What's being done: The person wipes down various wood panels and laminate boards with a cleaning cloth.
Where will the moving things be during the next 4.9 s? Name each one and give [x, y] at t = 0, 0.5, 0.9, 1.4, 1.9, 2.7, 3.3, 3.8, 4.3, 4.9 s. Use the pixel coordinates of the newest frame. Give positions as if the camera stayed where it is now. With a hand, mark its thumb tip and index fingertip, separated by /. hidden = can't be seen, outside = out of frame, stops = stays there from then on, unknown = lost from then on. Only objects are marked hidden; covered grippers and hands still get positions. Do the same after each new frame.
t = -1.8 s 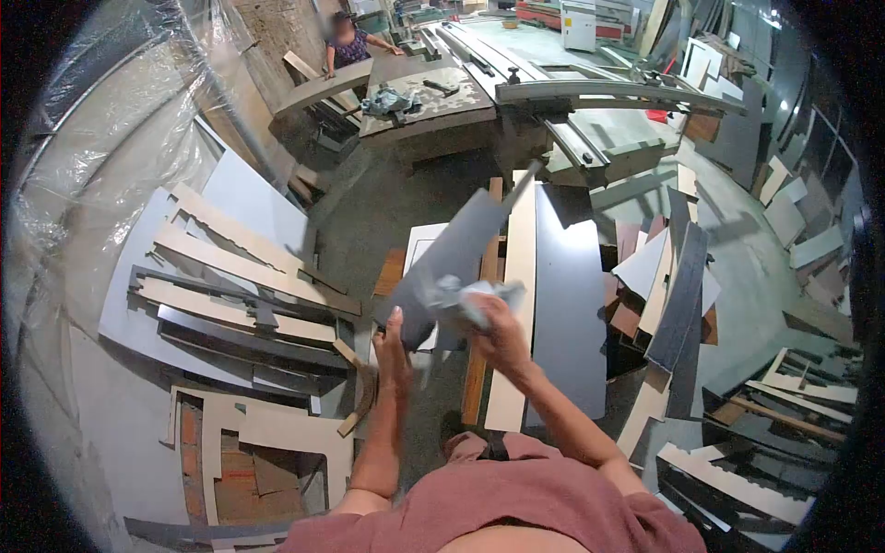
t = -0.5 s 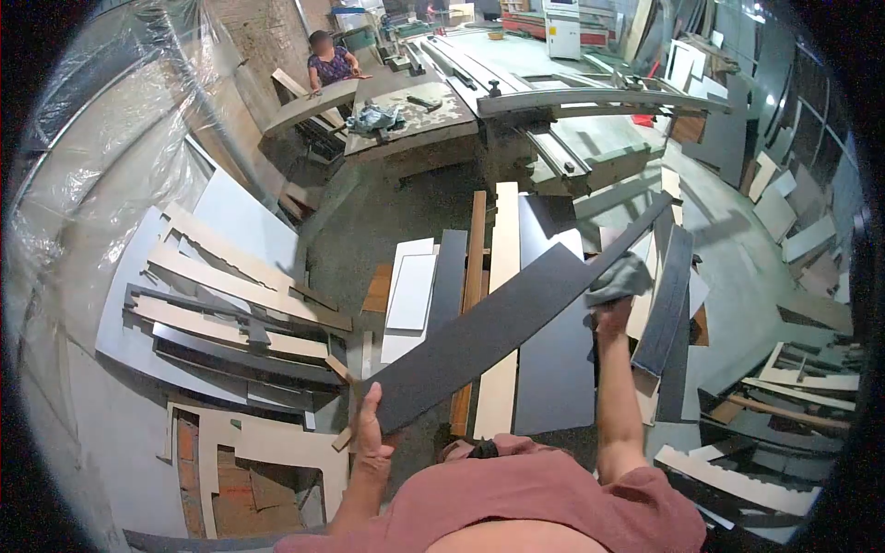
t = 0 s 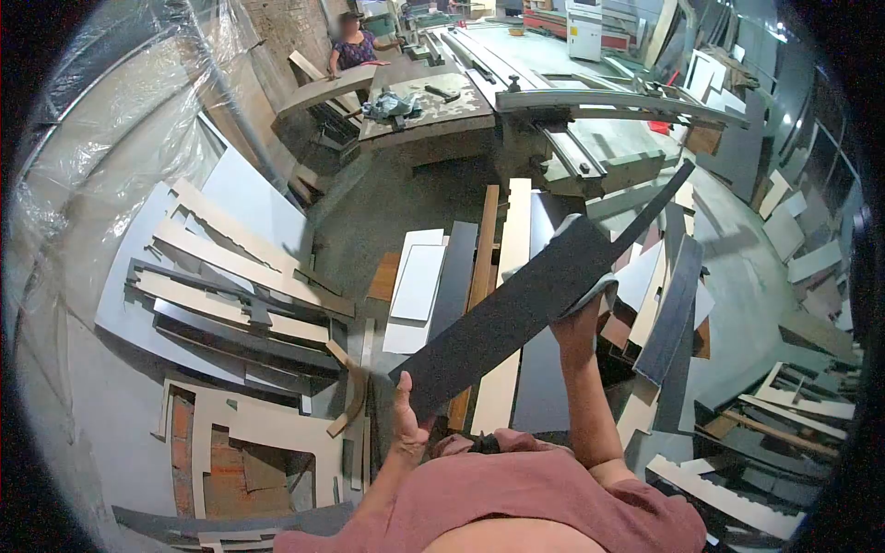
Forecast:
grey cleaning cloth: [586, 288] [547, 322] [543, 329] [509, 331] [575, 351] [658, 424] [662, 377] [680, 377] [686, 352] [601, 381]
dark grey notched board with narrow tail: [526, 300] [552, 274] [536, 248] [401, 317] [454, 335] [650, 340] [675, 317] [673, 308] stops
left hand: [406, 374]/[426, 365] [438, 355]/[450, 350] [513, 354]/[468, 299] [374, 324]/[392, 312] [388, 315]/[406, 306] [615, 352]/[605, 347] [423, 429]/[411, 427] [442, 426]/[435, 425] [442, 427]/[438, 431] [436, 433]/[433, 440]
right hand: [605, 281]/[574, 260] [512, 333]/[512, 319] [503, 343]/[510, 333] [515, 349]/[489, 328] [574, 362]/[569, 365] [642, 424]/[633, 423] [676, 356]/[672, 361] [698, 359]/[699, 373] [680, 356]/[680, 354] [593, 384]/[601, 387]

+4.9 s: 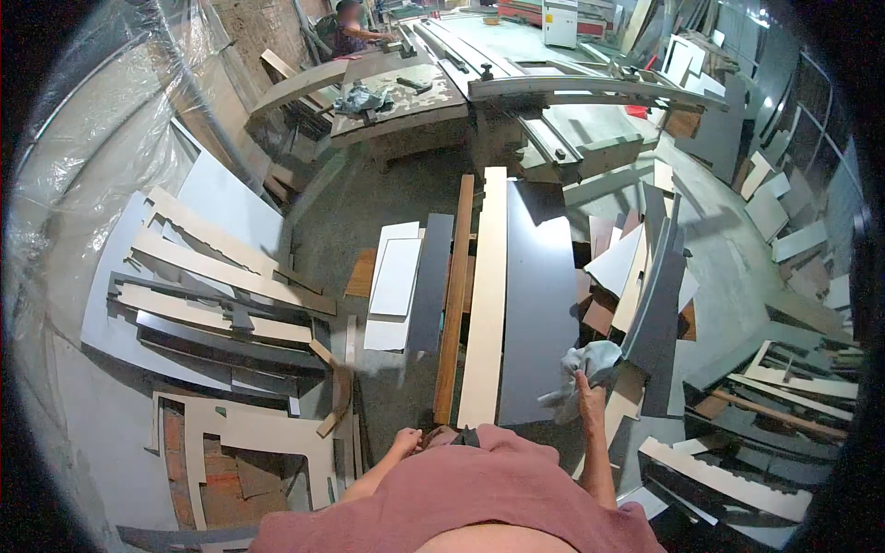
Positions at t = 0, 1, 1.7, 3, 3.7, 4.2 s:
grey cleaning cloth: [584, 371] [547, 369] [489, 378] [513, 375] [457, 380] [428, 374]
left hand: [422, 430]/[420, 436] [468, 397]/[470, 401] [466, 372]/[478, 369] [455, 385]/[463, 389] [386, 439]/[386, 443] [366, 404]/[368, 409]
right hand: [576, 375]/[584, 377] [548, 391]/[551, 383] [509, 393]/[509, 387] [517, 379]/[517, 378] [461, 382]/[463, 384] [430, 375]/[435, 374]

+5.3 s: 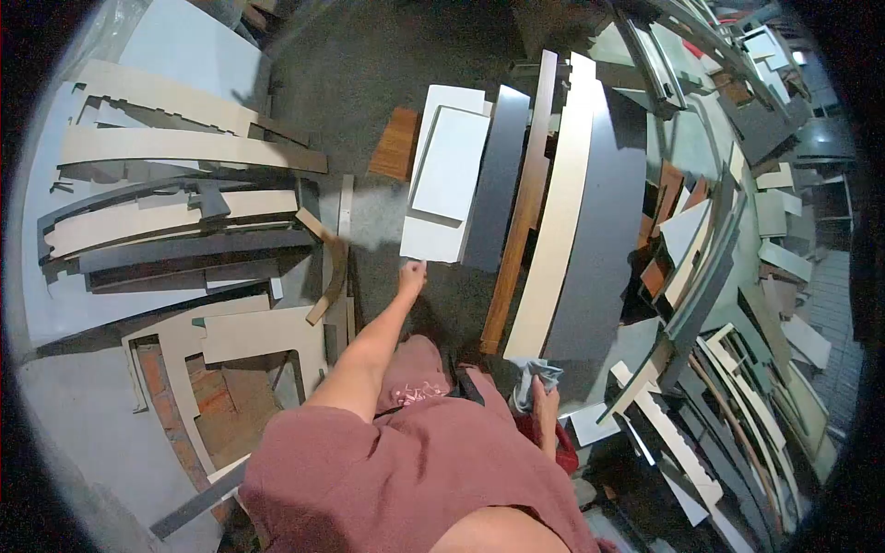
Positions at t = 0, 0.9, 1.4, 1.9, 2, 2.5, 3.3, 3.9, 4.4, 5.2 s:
grey cleaning cloth: [534, 379] [524, 377] [524, 378] [517, 372] [520, 375] [521, 342] [648, 335] [634, 363] [620, 378] [630, 402]
small white rectangular panel: [451, 162] [453, 162] [445, 159] [426, 159] [426, 159] [405, 144] [582, 327] [599, 380] [587, 354] [602, 335]
left hand: [427, 263]/[425, 271] [460, 216]/[428, 180] [445, 216]/[418, 180] [396, 184]/[384, 194] [393, 183]/[399, 191] [375, 153]/[374, 155] [588, 391]/[581, 372] [597, 410]/[583, 397] [614, 479]/[607, 451] [589, 456]/[601, 432]
right hand: [537, 378]/[537, 377] [527, 381]/[527, 380] [525, 379]/[529, 378] [517, 375]/[522, 374] [519, 377]/[523, 376] [524, 354]/[531, 350] [640, 342]/[656, 326] [633, 369]/[647, 352] [648, 370]/[622, 361] [655, 383]/[632, 366]

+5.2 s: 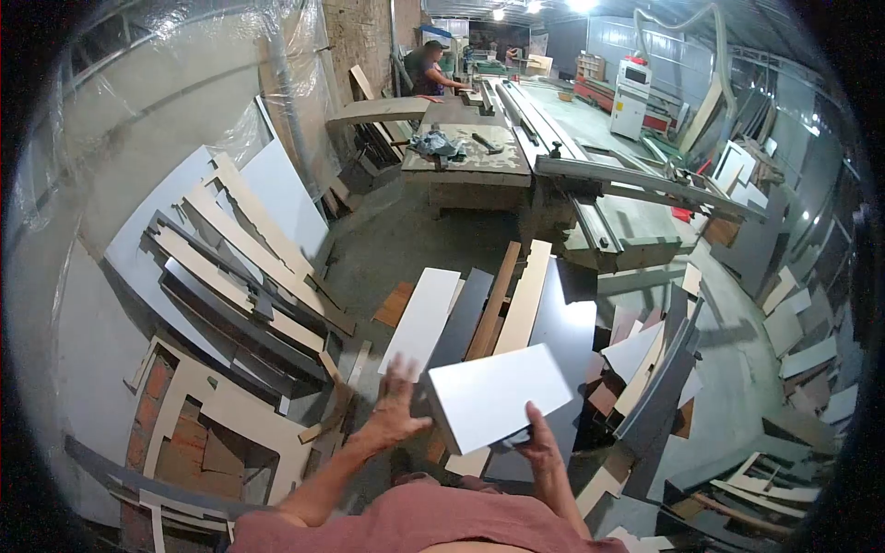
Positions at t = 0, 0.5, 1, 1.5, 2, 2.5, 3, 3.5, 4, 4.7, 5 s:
grey cleaning cloth: [517, 438] [528, 440] [479, 386] [520, 383] [541, 379] [520, 410] [457, 441] [541, 460] [625, 469] [681, 414] [680, 412]
small white rectangular panel: [498, 395] [501, 395] [501, 380] [491, 409] [482, 423] [444, 406] [460, 388] [497, 388] [639, 411] [664, 380] [661, 383]
left hand: [430, 418]/[428, 376] [445, 398]/[451, 392] [453, 389]/[455, 388] [462, 404]/[466, 406] [446, 406]/[449, 415] [388, 372]/[399, 383] [407, 364]/[417, 370] [444, 374]/[458, 379] [534, 377]/[538, 382] [492, 402]/[497, 406] [512, 402]/[512, 408]
right hand: [531, 406]/[514, 404] [537, 412]/[526, 412] [469, 430]/[470, 405] [507, 411]/[507, 390] [531, 387]/[536, 371] [525, 416]/[530, 407] [476, 415]/[461, 415] [474, 419]/[457, 422] [642, 448]/[628, 453] [674, 407]/[680, 421] [672, 410]/[675, 424]

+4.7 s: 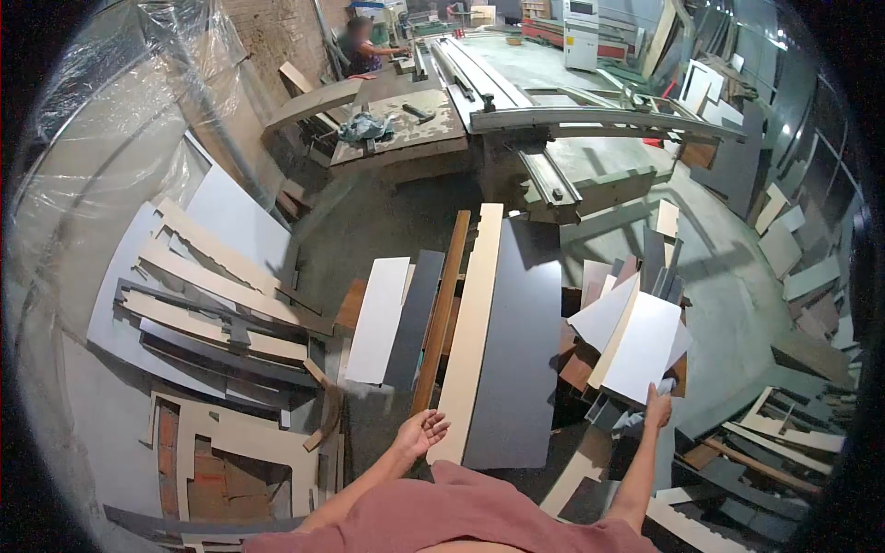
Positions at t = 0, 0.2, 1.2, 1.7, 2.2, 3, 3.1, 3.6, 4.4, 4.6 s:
grey cleaning cloth: [661, 391] [661, 387] [672, 452] [642, 429] [371, 427] [367, 457] [372, 468] [358, 453] [332, 310] [406, 299]
small white rectangular panel: [642, 347] [640, 348] [649, 372] stops
dark grey rectangular plank: [413, 321] [413, 321] [413, 321] [413, 321] [413, 321] [404, 316] [409, 318] [376, 305] [272, 338] [298, 354]
left hand: [428, 412]/[437, 414] [448, 410]/[456, 412] [625, 409]/[624, 373] [563, 395]/[550, 367] [349, 436]/[348, 432] [378, 367]/[388, 382] [385, 368]/[395, 382] [347, 325]/[347, 329] [207, 346]/[213, 345] [189, 356]/[195, 354]
right hand: [651, 385]/[661, 397] [650, 386]/[657, 399] [693, 449]/[692, 450] [646, 437]/[645, 435] [382, 434]/[395, 417] [367, 471]/[378, 461] [371, 482]/[385, 471] [361, 468]/[373, 459] [331, 336]/[332, 317] [387, 313]/[405, 301]

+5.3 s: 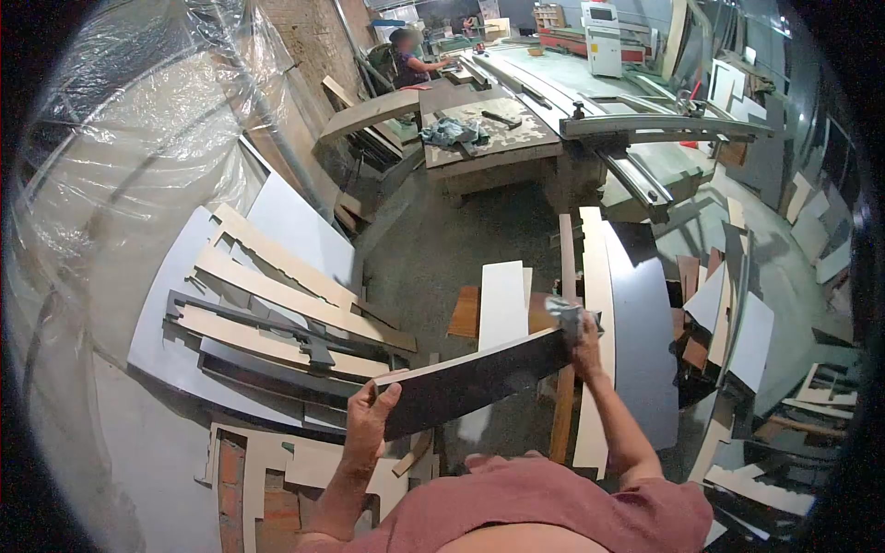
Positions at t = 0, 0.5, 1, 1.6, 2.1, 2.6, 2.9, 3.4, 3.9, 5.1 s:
grey cleaning cloth: [571, 317] [523, 372] [475, 388] [442, 383] [418, 380] [512, 371] [386, 348] [483, 399] [570, 428] [664, 400]
dark grey rectangular plank: [477, 379] [449, 396] [409, 364] [402, 370] [373, 357] [375, 361] [351, 257] [369, 381] [438, 357] [657, 352]
left hand: [397, 386]/[402, 375] [378, 408]/[380, 385] [405, 385]/[336, 339] [408, 377]/[353, 353] [373, 386]/[366, 354] [337, 394]/[349, 325] [385, 387]/[373, 350] [277, 402]/[315, 326] [347, 325]/[406, 263] [503, 424]/[500, 435]
right hand: [567, 331]/[572, 312] [523, 393]/[512, 361] [475, 404]/[476, 390] [442, 399]/[435, 366] [421, 410]/[407, 383] [514, 371]/[502, 380] [376, 400]/[352, 347] [478, 415]/[471, 390] [561, 453]/[563, 444] [663, 382]/[663, 390]

